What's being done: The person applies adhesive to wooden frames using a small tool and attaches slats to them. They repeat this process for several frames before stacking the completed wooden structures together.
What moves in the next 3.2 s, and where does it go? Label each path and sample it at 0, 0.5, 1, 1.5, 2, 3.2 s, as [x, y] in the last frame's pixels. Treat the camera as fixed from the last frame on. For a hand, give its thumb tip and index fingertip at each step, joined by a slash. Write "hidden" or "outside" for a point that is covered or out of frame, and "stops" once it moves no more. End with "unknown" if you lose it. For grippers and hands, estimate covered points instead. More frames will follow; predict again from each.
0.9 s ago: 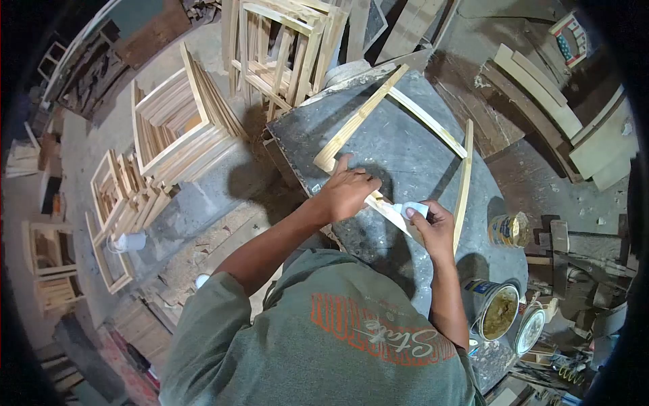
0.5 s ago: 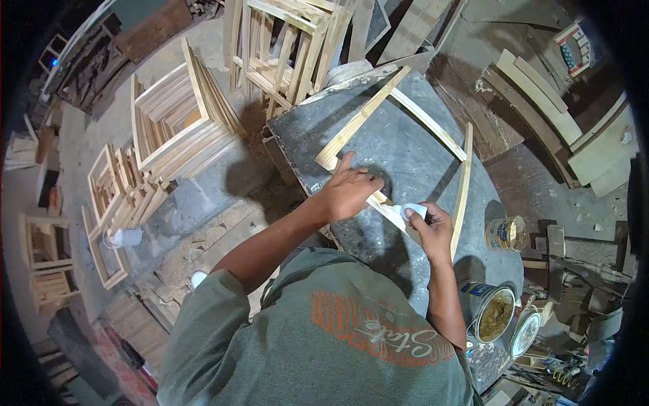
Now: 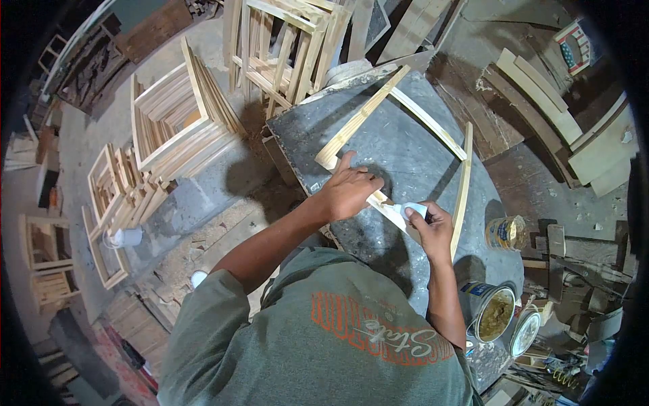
light wooden frame: [401, 154] [399, 154] [400, 153] [441, 159] [490, 149] [512, 63]
small white glue bottle: [412, 211] [411, 210] [420, 204] [507, 244] [473, 257] [478, 256]
left hand: [366, 203]/[373, 188] [367, 202]/[373, 188] [365, 203]/[373, 188] [392, 181]/[408, 163] [444, 132]/[470, 113] unknown
right hand: [408, 210]/[409, 211] [406, 210]/[407, 210] [419, 206]/[420, 204] [499, 244]/[503, 244] [467, 251]/[473, 257] [434, 276]/[446, 276]

